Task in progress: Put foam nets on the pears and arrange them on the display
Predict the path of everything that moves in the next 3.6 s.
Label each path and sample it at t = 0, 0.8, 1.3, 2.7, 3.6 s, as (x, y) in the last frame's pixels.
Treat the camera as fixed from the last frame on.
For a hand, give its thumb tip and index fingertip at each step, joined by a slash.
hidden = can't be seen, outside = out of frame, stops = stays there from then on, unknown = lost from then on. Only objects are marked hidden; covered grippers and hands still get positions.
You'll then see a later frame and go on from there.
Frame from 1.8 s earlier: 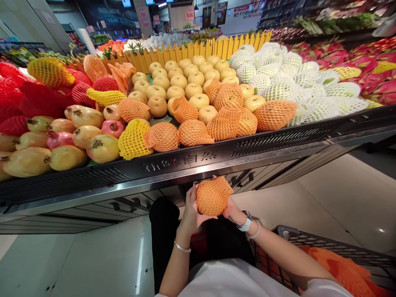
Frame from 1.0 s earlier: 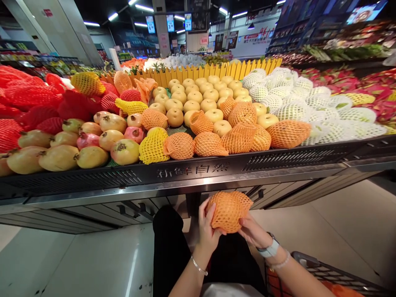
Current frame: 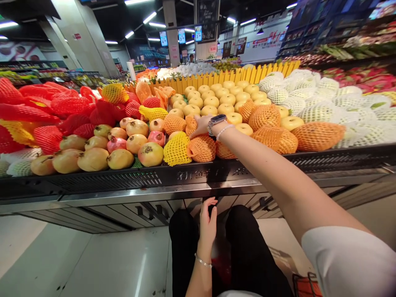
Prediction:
pear wrapped in orange foam net: (194, 125) (202, 125) stops
orange foam net: hidden outside outside (231, 198) (240, 198)
left hand: (214, 206)/(215, 199) (215, 200)/(216, 195) (213, 202)/(214, 198) (244, 223)/(226, 197) (263, 244)/(272, 243)
right hand: (188, 113)/(195, 120) outside outside (242, 218)/(235, 204) (254, 213)/(254, 216)

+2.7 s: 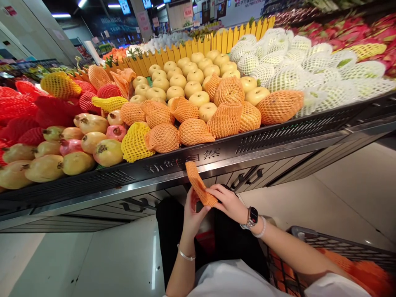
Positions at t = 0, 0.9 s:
left hand: (210, 207)/(195, 184) (224, 224)/(230, 221)
right hand: (209, 201)/(202, 190) (219, 196)/(218, 199)

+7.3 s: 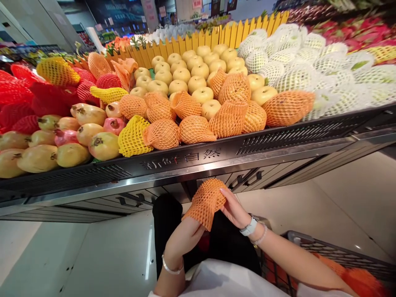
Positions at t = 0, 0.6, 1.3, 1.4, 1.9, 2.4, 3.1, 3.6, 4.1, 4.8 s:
orange foam net: (207, 202) (202, 215) (190, 208) (187, 207) (197, 207) (200, 216) (184, 212) (114, 105) (118, 106) (122, 107)
yellow pear: (212, 195) (210, 206) (188, 206) (186, 205) (199, 209) (200, 216) (185, 211) (114, 105) (118, 106) (122, 107)
left hand: (210, 222)/(218, 220) (196, 197)/(215, 200) (176, 199)/(192, 193) (174, 199)/(187, 193) (190, 225)/(167, 186) (197, 216)/(197, 201) (188, 215)/(173, 193) (125, 107)/(107, 89) (125, 109)/(126, 102) (131, 115)/(131, 105)
right hand: (220, 188)/(215, 184) (214, 210)/(210, 192) (209, 206)/(200, 199) (204, 217)/(197, 200) (201, 234)/(198, 196) (206, 225)/(197, 202) (231, 211)/(205, 199) (224, 206)/(211, 198) (223, 200)/(211, 196) (220, 200)/(209, 198)

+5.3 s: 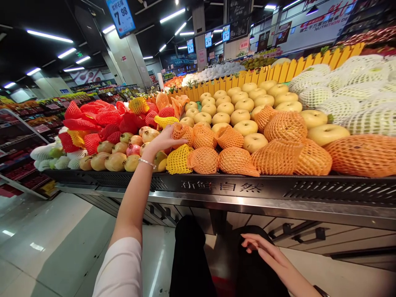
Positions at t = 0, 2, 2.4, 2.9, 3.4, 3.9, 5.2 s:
orange foam net: hidden outside outside (315, 294) (250, 247) (254, 240) (232, 233)
left hand: (186, 142)/(183, 128) (206, 208)/(204, 193) (236, 234)/(242, 227) (267, 276)/(264, 238) (238, 240)/(237, 235) (232, 229)/(233, 230) (211, 219)/(211, 222)
right hand: (255, 245)/(241, 237) outside outside (344, 296)/(321, 275) (251, 234)/(242, 226) (265, 224)/(258, 220) (244, 243)/(238, 221)

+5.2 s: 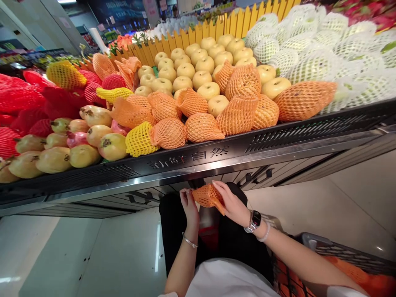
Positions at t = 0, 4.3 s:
orange foam net: (208, 196) (219, 207)
left hand: (189, 191)/(190, 193) (223, 224)/(221, 221)

